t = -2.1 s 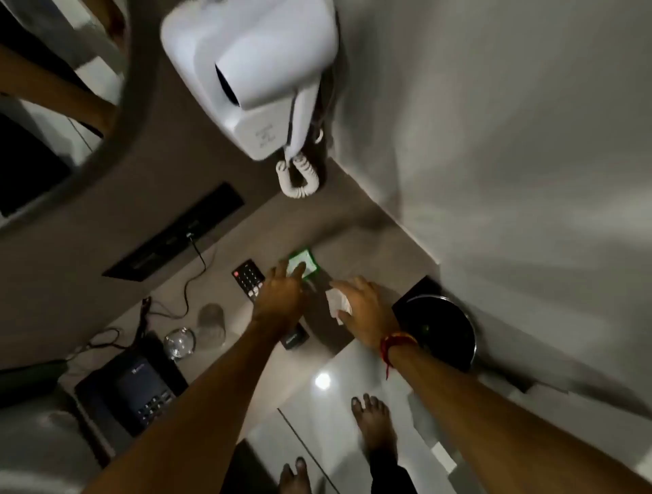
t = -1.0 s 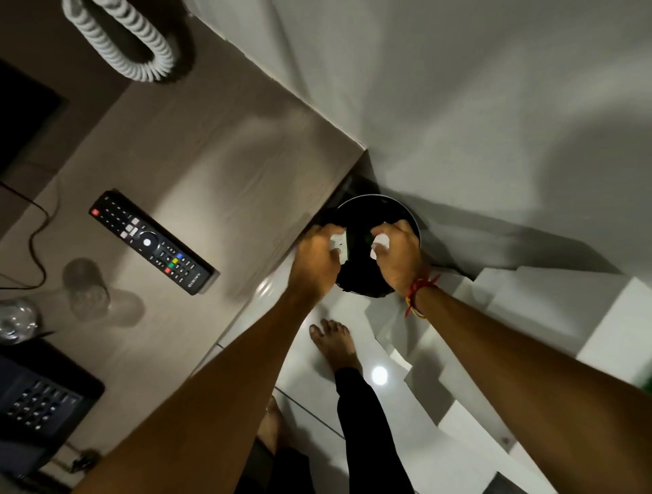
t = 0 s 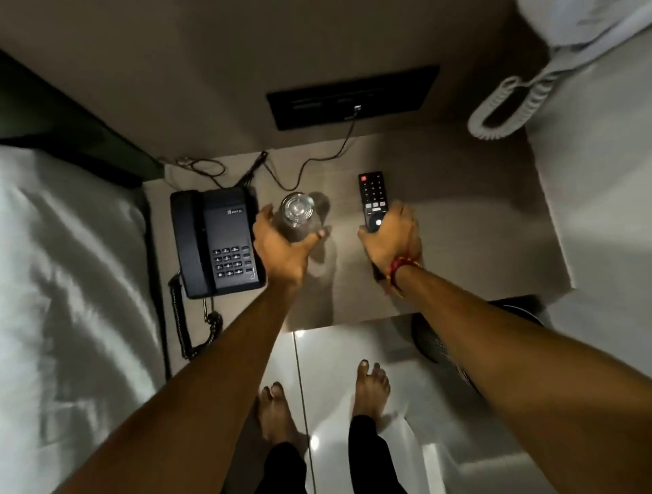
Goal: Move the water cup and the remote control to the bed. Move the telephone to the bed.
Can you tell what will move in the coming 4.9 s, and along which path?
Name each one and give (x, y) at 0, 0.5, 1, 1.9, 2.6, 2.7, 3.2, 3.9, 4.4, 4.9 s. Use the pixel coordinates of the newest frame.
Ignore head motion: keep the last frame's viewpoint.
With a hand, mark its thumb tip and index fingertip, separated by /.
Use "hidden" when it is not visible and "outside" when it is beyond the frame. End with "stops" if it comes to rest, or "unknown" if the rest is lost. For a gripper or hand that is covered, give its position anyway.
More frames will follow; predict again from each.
clear drinking glass: (303, 218) (271, 220) outside outside outside outside outside outside hidden hidden
black remote control: (377, 221) (343, 218) (2, 272) outside stops
black desk telephone: (216, 241) (216, 241) (216, 241) (216, 241) (221, 239) (220, 241) (91, 207) outside outside outside
left hand: (321, 234)/(276, 208) (291, 227)/(256, 206) outside outside (181, 232)/(189, 246) (179, 233)/(185, 246) outside outside (311, 245)/(300, 190) outside
right hand: (361, 228)/(389, 212) (315, 222)/(344, 220) outside outside/(14, 215) (216, 221)/(223, 219) (220, 220)/(224, 219) (76, 194)/(79, 184) outside (360, 272)/(397, 228) outside

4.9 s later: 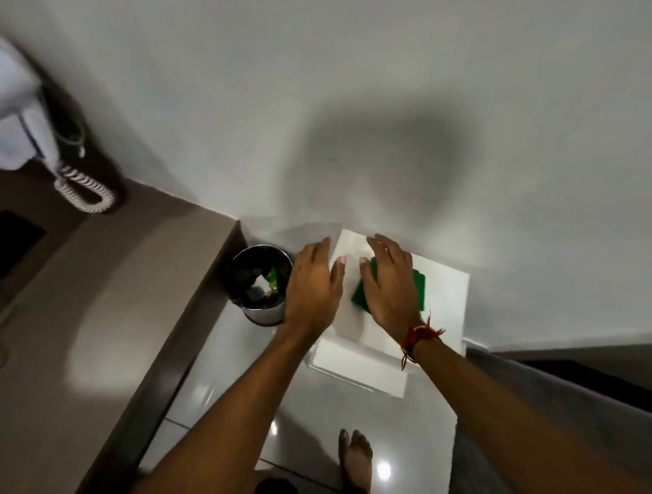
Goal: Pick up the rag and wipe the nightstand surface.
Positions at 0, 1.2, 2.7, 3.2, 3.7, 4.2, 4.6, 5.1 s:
folded green rag: (389, 286) (102, 340) (95, 405) (91, 368) (63, 329) (58, 286) (116, 317) (85, 386)
left hand: (340, 257)/(325, 240) (44, 369)/(28, 379) (32, 457)/outside (53, 428)/(7, 456) (73, 406)/(26, 427) (74, 400)/(25, 421) (72, 401)/(27, 422) (26, 457)/(7, 456)
right hand: (366, 259)/(371, 242) (76, 333)/(93, 321) (97, 436)/(61, 440) (86, 404)/(59, 395) (55, 361)/(37, 345) (57, 314)/(38, 300) (112, 349)/(93, 330) (78, 427)/(57, 400)

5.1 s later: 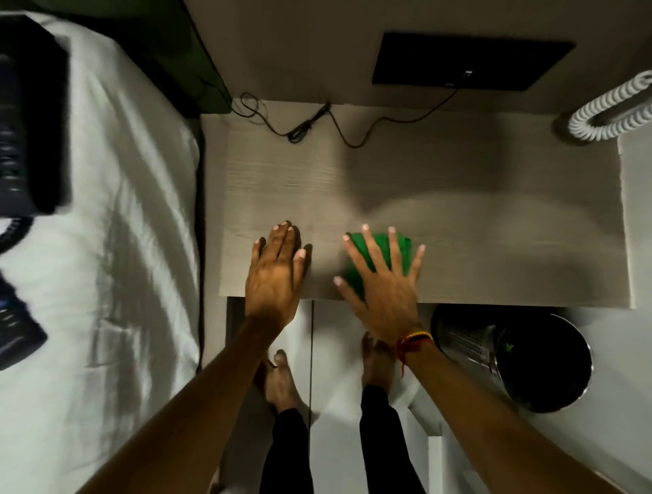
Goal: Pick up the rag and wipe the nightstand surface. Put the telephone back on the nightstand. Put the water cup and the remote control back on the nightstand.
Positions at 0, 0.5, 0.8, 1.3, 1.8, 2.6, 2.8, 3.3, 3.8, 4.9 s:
clear drinking glass: hidden outside outside outside outside outside outside outside (213, 131) (411, 150)
black remote control: (14, 326) (14, 326) (14, 326) (14, 326) (14, 326) (14, 326) (14, 326) outside (327, 121) (478, 147)
black desk telephone: (28, 117) (28, 117) outside (242, 179) (285, 184) stops
left hand: (299, 249)/(290, 224) outside outside (189, 159)/(184, 149) (261, 174)/(247, 170) outside outside outside (253, 136)/(185, 99) (413, 174)/(372, 125)
right hand: (337, 279)/(350, 237) (42, 112)/(91, 87) outside/(50, 88) (255, 177)/(265, 160) (284, 188)/(316, 174) outside/(14, 126) outside outside (313, 129)/(344, 101) (440, 168)/(478, 153)

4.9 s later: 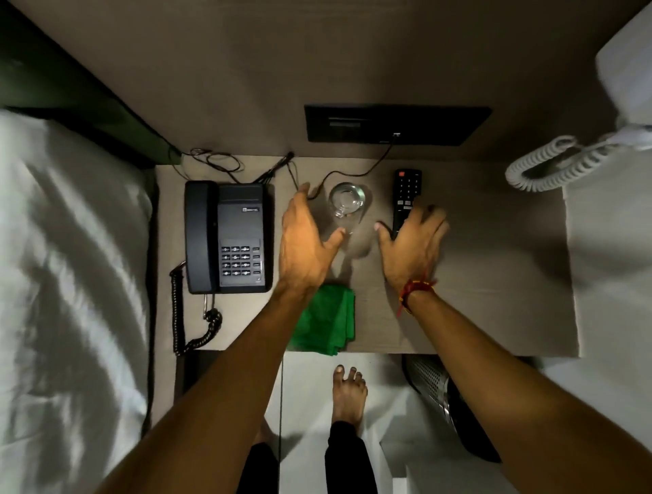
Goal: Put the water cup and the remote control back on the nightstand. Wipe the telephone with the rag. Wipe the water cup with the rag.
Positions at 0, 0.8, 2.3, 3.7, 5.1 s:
black remote control: (405, 209) (380, 252) stops
folded green rag: (325, 318) (295, 289) (233, 222) (381, 175) (392, 223)
left hand: (347, 233)/(306, 185) (217, 339)/(196, 306) (218, 320)/(213, 324) (372, 229)/(350, 202) (358, 224)/(350, 192)
right hand: (378, 223)/(416, 207) (290, 290)/(308, 272) (243, 248)/(223, 210) (375, 191)/(382, 161) (392, 218)/(398, 201)

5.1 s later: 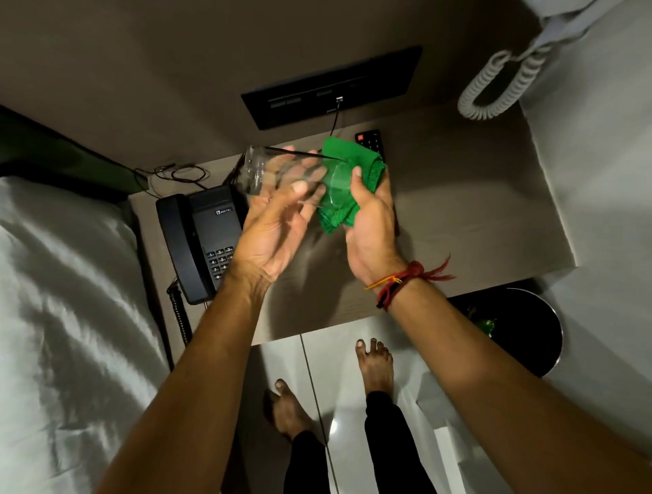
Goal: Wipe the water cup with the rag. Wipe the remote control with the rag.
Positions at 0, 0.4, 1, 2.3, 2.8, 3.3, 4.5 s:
clear drinking glass: (295, 177) (283, 194) (298, 213) stops
black remote control: (371, 145) (371, 145) (371, 145) (371, 182) (402, 222) (376, 206) (477, 317)
folded green rag: (349, 181) (379, 200) (433, 184) (397, 219) (393, 138) (439, 219) outside
left hand: (315, 190)/(302, 163) (312, 218)/(287, 186) (318, 257)/(310, 241) (356, 185)/(379, 200) (382, 199)/(414, 212) (376, 197)/(387, 212) outside
right hand: (350, 177)/(353, 160) (392, 194)/(396, 181) (437, 173)/(444, 162) (413, 253)/(377, 223) (402, 164)/(391, 128) (448, 207)/(443, 190) outside

